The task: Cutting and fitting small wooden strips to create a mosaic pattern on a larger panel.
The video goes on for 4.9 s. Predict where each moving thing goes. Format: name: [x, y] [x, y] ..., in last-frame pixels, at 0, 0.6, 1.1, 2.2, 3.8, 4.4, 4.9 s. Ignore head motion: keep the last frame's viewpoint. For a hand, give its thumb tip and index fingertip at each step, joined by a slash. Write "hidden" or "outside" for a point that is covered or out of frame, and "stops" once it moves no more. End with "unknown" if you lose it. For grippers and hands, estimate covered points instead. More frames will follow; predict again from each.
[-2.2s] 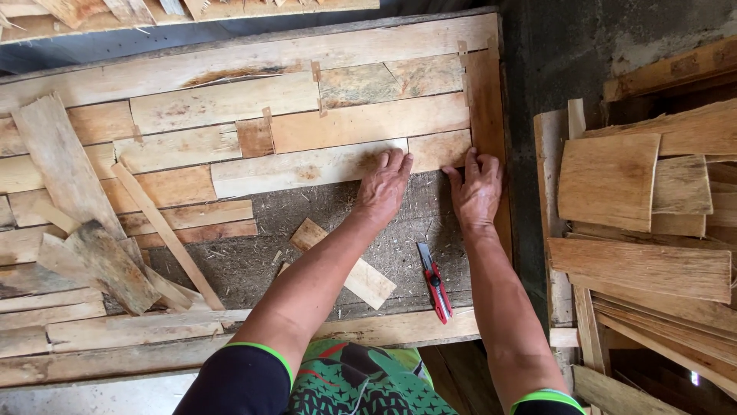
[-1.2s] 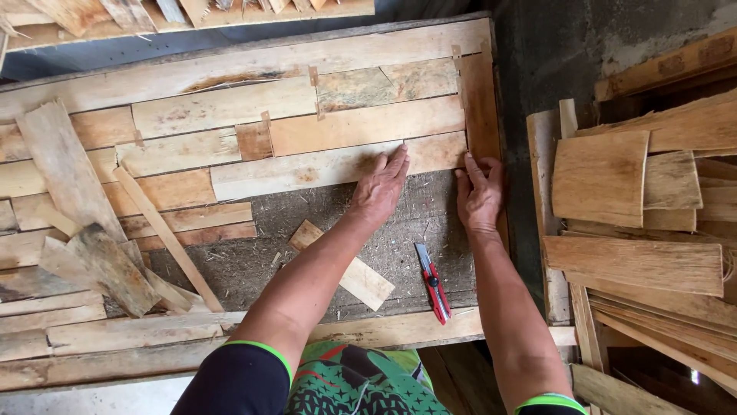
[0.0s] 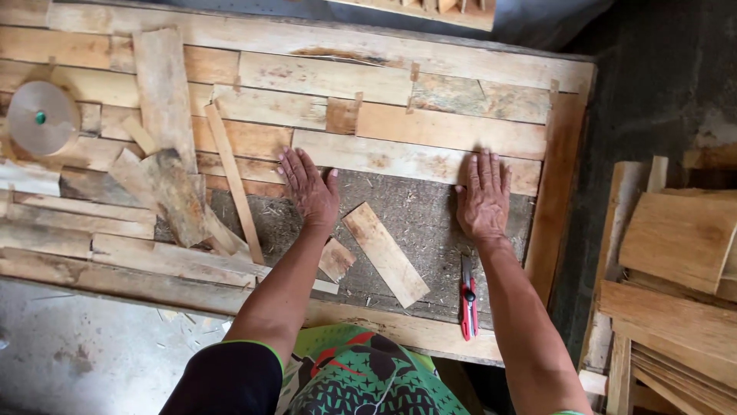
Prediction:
red utility knife: [468, 299] [468, 299] [468, 299] [468, 299] [461, 304] [416, 274] [377, 248]
left hand: [334, 168]/[296, 148] [332, 168]/[295, 147] [334, 173]/[296, 152] [364, 159]/[351, 127] [235, 292]/[195, 281] [77, 257]/[63, 253] [100, 316]/[92, 313]
right hand: [459, 186]/[473, 154] [455, 185]/[468, 155] [455, 187]/[467, 157] [459, 181]/[473, 152] [462, 252]/[486, 253] unknown

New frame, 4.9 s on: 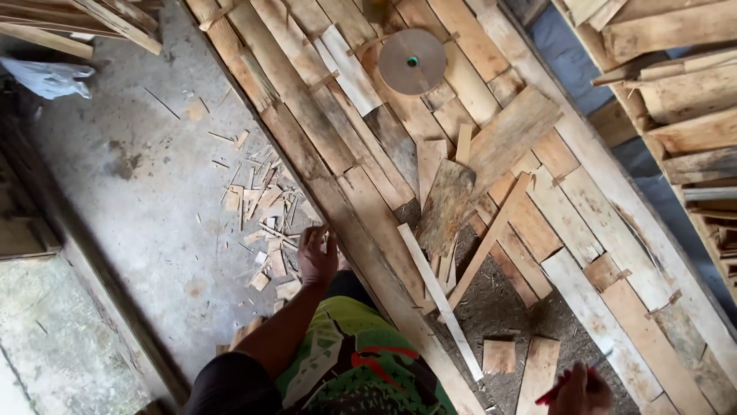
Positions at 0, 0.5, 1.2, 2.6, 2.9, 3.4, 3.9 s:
red utility knife: [561, 388] [486, 258] [340, 89] outside outside [306, 35] [345, 65]
strip of brown paper tape: hidden hidden hidden [271, 22] [270, 15] [263, 4] [346, 39]
left hand: [334, 231]/[329, 223] [270, 124]/[261, 114] [248, 5]/outside [269, 19]/[270, 20] [270, 15]/[270, 18] [258, 12]/[259, 7] [341, 40]/[344, 33]
right hand: [577, 364]/[569, 376] [482, 262]/[490, 247] [338, 102]/[346, 87] [286, 13]/outside [284, 10]/outside [314, 44]/[313, 32] [348, 45]/[355, 29]

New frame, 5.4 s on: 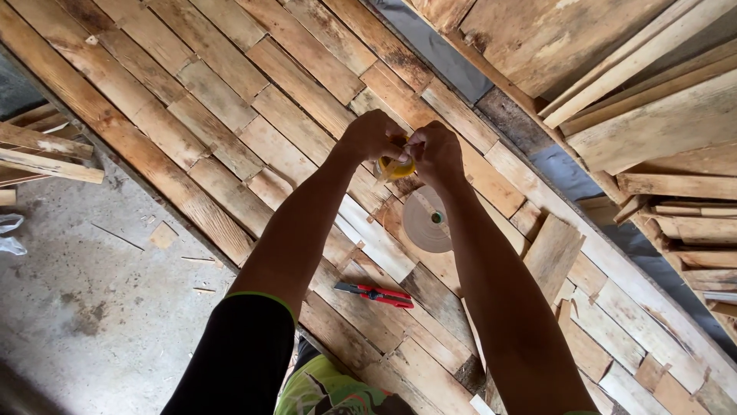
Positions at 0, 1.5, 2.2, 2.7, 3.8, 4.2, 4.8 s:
red utility knife: [377, 295] [377, 295] [377, 295] [377, 295] [369, 286] [461, 400] outside
strip of brown paper tape: [404, 148] [416, 134] [409, 138] [396, 172] [299, 266] [385, 315] outside
left hand: [403, 162]/[402, 141] [402, 158]/[399, 135] [405, 150]/[402, 152] [401, 165]/[394, 184] [302, 279]/[298, 273] [381, 332]/[380, 324] outside
right hand: [412, 148]/[412, 146] [433, 119]/[447, 112] [411, 140]/[417, 122] [395, 148]/[418, 129] [378, 292]/[383, 286] [446, 407]/[452, 387] outside

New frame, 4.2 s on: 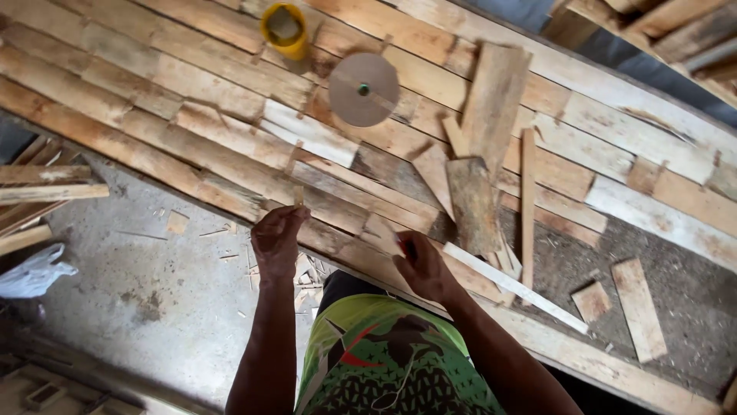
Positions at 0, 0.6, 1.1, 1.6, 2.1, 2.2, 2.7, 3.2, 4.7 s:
red utility knife: [405, 246] [620, 279] [662, 230] [662, 197] [658, 183] [656, 174] [634, 154] [633, 154] [643, 151]
strip of brown paper tape: [299, 197] [564, 252] [630, 237] [639, 211] [641, 194] [637, 184] [624, 173] [624, 171] [630, 170]
left hand: [301, 213]/[300, 208] [561, 260]/[559, 262] [623, 238]/[622, 243] [634, 215]/[632, 221] [641, 197]/[637, 203] [640, 187]/[631, 199] [625, 168]/[623, 180] stops
right hand: [395, 258]/[399, 240] [605, 277]/[604, 270] [652, 235]/[645, 236] [654, 202]/[651, 205] [650, 188]/[649, 190] [651, 177]/[651, 182] [630, 157]/[632, 157] [629, 156]/[631, 154] [631, 164]/[645, 151]

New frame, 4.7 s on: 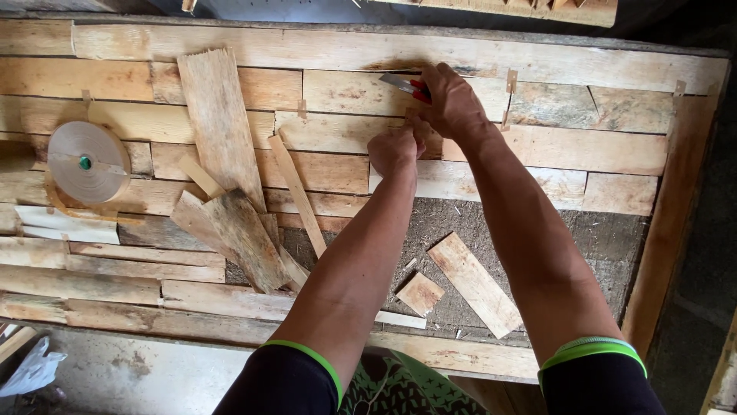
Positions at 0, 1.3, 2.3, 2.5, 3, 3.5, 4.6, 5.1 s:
red utility knife: [417, 90] [438, 119] [437, 120] [439, 120] [466, 127] [436, 92] [419, 91] [417, 91]
left hand: [410, 119]/[416, 135] [409, 128]/[412, 127] [408, 126]/[407, 122] [408, 127]/[408, 124] [419, 133]/[419, 127] [416, 132]/[417, 127] [405, 121]/[399, 126] [406, 111]/[401, 122]
right hand: [411, 111]/[425, 86] [435, 124]/[437, 110] [439, 121]/[435, 115] [446, 122]/[441, 114] [458, 137]/[463, 128] [423, 108]/[428, 97] [417, 103]/[419, 88] [411, 104]/[418, 90]

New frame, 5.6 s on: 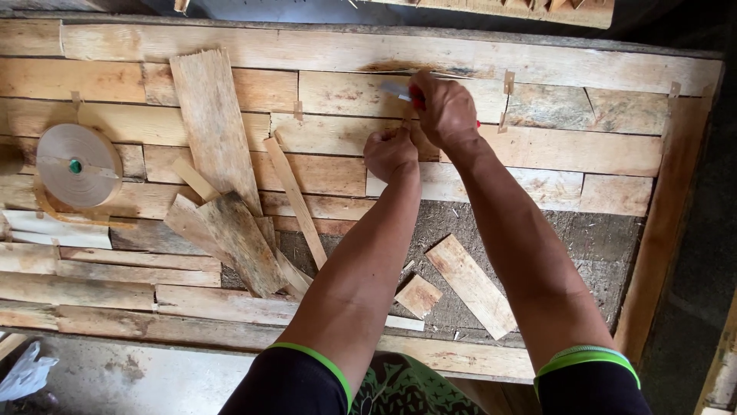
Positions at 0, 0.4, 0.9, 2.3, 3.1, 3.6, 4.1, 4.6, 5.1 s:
red utility knife: [416, 97] [418, 86] [419, 88] [397, 227] [380, 263] [391, 224] [373, 120] [370, 122] [367, 125]
strip of brown paper tape: [408, 123] [410, 124] [406, 117] [382, 242] [370, 267] [379, 238] [376, 150] stops
left hand: [406, 122]/[398, 135] [406, 126]/[401, 137] [403, 124]/[398, 134] [382, 248]/[384, 249] [373, 261]/[377, 263] [377, 243]/[377, 245] [379, 157]/[381, 167] [372, 149]/[376, 163] [381, 162]/[380, 178]
right hand: [415, 97]/[417, 91] [403, 110]/[423, 95] [409, 101]/[424, 92] [380, 238]/[380, 224] [376, 263]/[379, 263] [387, 227]/[394, 225] [372, 138]/[380, 125] [370, 125]/[375, 121] [366, 127]/[374, 121]

